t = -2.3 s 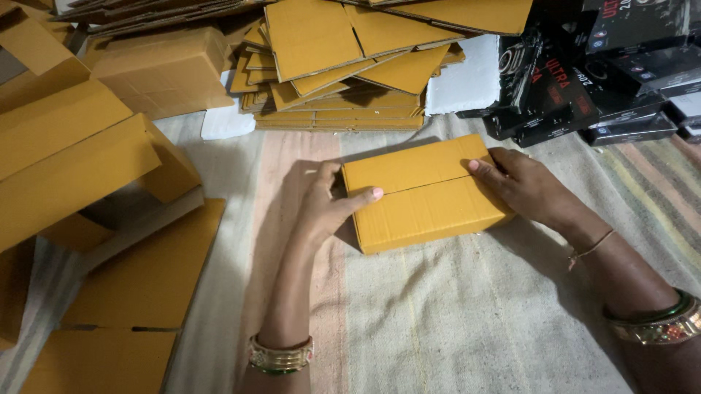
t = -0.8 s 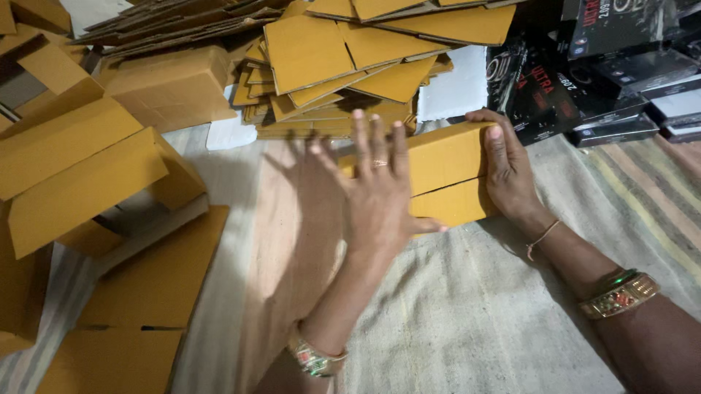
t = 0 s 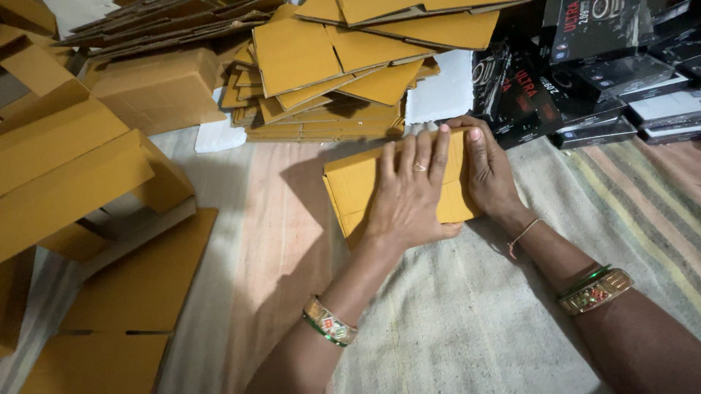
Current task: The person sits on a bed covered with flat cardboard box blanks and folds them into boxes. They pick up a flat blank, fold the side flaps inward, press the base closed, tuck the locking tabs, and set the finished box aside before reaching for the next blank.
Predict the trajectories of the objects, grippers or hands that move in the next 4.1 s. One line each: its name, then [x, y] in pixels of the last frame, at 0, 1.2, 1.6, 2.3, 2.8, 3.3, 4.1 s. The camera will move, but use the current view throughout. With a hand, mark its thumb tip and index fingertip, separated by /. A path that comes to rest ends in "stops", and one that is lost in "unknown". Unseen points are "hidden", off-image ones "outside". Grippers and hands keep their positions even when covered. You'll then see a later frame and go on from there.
left hand: [464, 228]/[438, 127] [486, 225]/[471, 123] [481, 220]/[452, 121] [374, 197]/[295, 155] [383, 209]/[369, 178] stops
right hand: [473, 126]/[449, 123] [477, 127]/[455, 116] [470, 126]/[452, 118] [474, 131]/[452, 128] [452, 136]/[460, 96] [387, 187]/[375, 141] [386, 198]/[373, 156]

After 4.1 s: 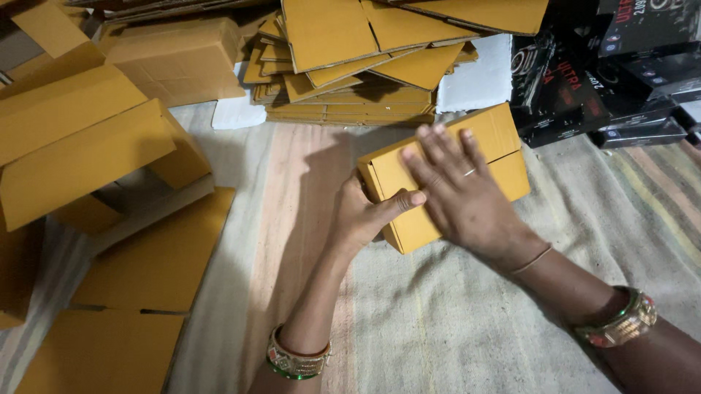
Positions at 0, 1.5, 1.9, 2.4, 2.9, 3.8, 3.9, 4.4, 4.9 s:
folded yellow cardboard box: [444, 177] [459, 186] [461, 184] [460, 185] [457, 187] [466, 175] [466, 169] [459, 187] [471, 178]
left hand: [420, 197]/[401, 166] [397, 200]/[418, 177] [400, 205]/[419, 178] [400, 205]/[418, 178] [398, 202]/[417, 175] [435, 217]/[416, 169] [448, 220]/[416, 173] [448, 214]/[425, 179] [445, 217]/[421, 182]
right hand: [424, 189]/[414, 143] [502, 137]/[479, 147] [453, 183]/[437, 185] [460, 181]/[442, 175] [509, 132]/[486, 143] [540, 124]/[509, 105] [512, 140]/[486, 113] [509, 128]/[488, 118] [422, 198]/[406, 164]

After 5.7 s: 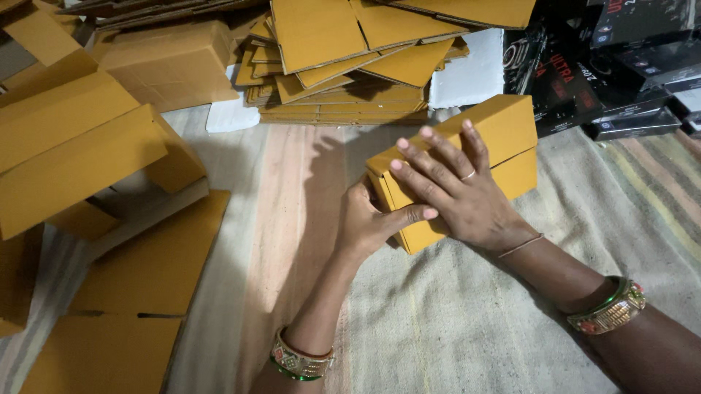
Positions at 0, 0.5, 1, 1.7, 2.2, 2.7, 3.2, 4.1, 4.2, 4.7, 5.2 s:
folded yellow cardboard box: [453, 171] [442, 171] [445, 169] [424, 176] [439, 172] [439, 171] [422, 172] [432, 171] [429, 172] [423, 177] [418, 175]
left hand: [430, 210]/[410, 176] [416, 206]/[401, 175] [474, 232]/[447, 116] [502, 210]/[498, 103] [441, 221]/[403, 123] [449, 227]/[412, 122] [504, 210]/[494, 101] [428, 218]/[371, 130] [410, 202]/[336, 130] [394, 188]/[379, 160] [392, 184]/[377, 166]
right hand: [418, 183]/[395, 156] [511, 108]/[505, 78] [510, 105]/[487, 100] [510, 106]/[489, 95] [507, 109]/[484, 102] [507, 109]/[486, 104] [507, 108]/[490, 93] [505, 113]/[486, 105] [505, 112]/[483, 106] [450, 146]/[450, 100] [450, 141]/[450, 95]

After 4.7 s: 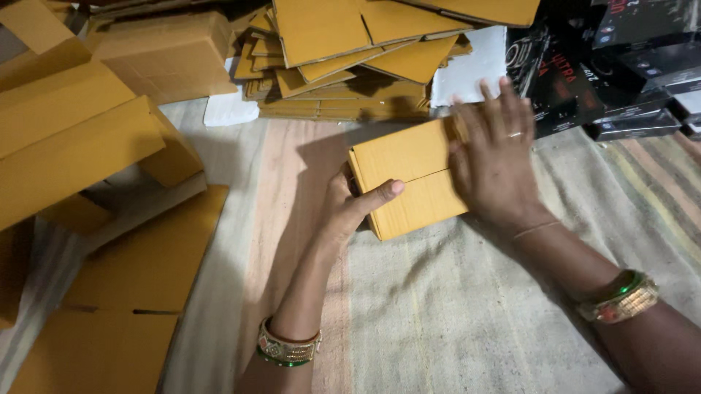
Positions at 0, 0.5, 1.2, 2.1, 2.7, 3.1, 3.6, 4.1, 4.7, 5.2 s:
folded yellow cardboard box: [425, 175] [420, 172] [420, 170] [449, 187] [450, 187] [476, 178] [459, 163] [445, 161] [449, 174] [453, 170]
left hand: [396, 185]/[380, 157] [394, 182]/[378, 163] [392, 179]/[377, 164] [423, 205]/[445, 186] [421, 205]/[442, 186] [434, 224]/[432, 180] [448, 217]/[411, 167] [440, 201]/[405, 158] [422, 193]/[403, 166] [418, 191]/[399, 169]
right hand: [453, 144]/[454, 98] [454, 139]/[454, 93] [447, 149]/[453, 101] [497, 130]/[469, 143] [508, 123]/[479, 141] [475, 175]/[455, 177] [520, 108]/[488, 101] [461, 145]/[477, 96] [462, 137]/[453, 104] [422, 179]/[401, 139]

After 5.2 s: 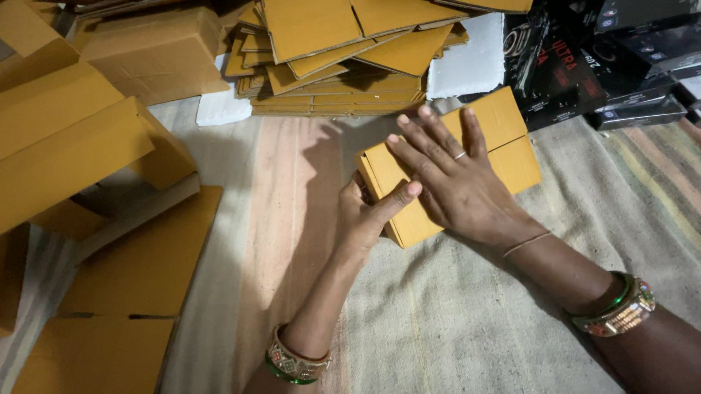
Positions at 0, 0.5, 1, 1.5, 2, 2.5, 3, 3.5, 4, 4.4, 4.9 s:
folded yellow cardboard box: [449, 166] [353, 118] hidden hidden hidden hidden hidden hidden hidden hidden hidden
yellow cardboard box blank: hidden hidden hidden hidden outside outside [571, 66] [571, 66] [499, 69] [479, 76] [507, 79]
yellow cardboard box blank: [493, 4] [493, 4] [493, 4] [493, 4] [493, 4] [446, 43] [520, 162] [576, 205] [412, 166] [401, 166] [403, 147]
yellow cardboard box blank: [353, 21] [353, 21] [353, 21] [353, 21] [358, 7] [339, 94] [297, 155] stops
left hand: [413, 189]/[394, 166] [263, 151]/[281, 122] [165, 152]/[238, 132] [217, 157]/[226, 154] [321, 21]/[328, 28] [287, 142]/[267, 131] [374, 180]/[316, 97] [429, 209]/[487, 179] [345, 173]/[389, 132] [380, 255]/[375, 140] [450, 210]/[411, 143]
right hand: [417, 176]/[394, 135] [536, 96]/[546, 66] [501, 107]/[526, 72] [501, 114]/[514, 86] [496, 111]/[505, 83] [516, 94]/[504, 93] [622, 49]/[575, 47] [697, 66]/[623, 58] [579, 83]/[556, 82] [510, 106]/[535, 98] [534, 89]/[526, 90]

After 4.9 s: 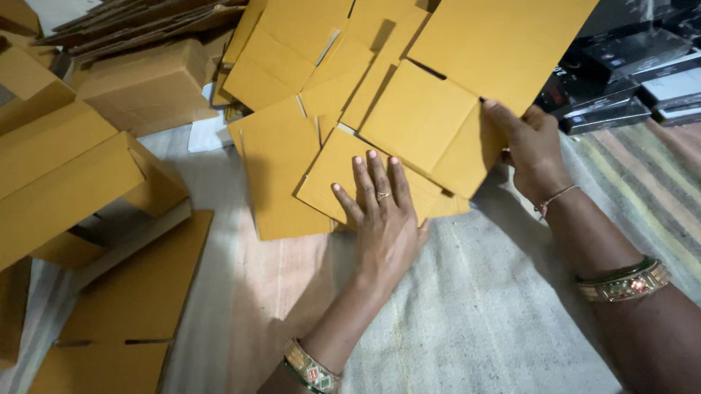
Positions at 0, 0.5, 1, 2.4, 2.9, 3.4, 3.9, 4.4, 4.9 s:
yellow cardboard box blank: [473, 93] [555, 55] [394, 201] [467, 197] [457, 204] [453, 205] [446, 212] [449, 217] [440, 217]
yellow cardboard box blank: [378, 164] [345, 80] [362, 123] stops
yellow cardboard box blank: [285, 175] [251, 146] [249, 156] stops
left hand: [430, 220]/[387, 159] [363, 159]/[353, 110] [285, 152]/[294, 145] [376, 232]/[353, 159] [402, 253]/[396, 188] [359, 217]/[364, 223] [358, 198]/[312, 156] [370, 206]/[366, 183] [371, 209]/[374, 193]
right hand: [498, 101]/[493, 102] [617, 60]/[623, 29] [507, 160]/[503, 104] [567, 77]/[523, 90] [466, 146]/[485, 97] [467, 155]/[486, 113] [520, 123]/[502, 142] [505, 192]/[490, 161] [443, 220]/[446, 165]

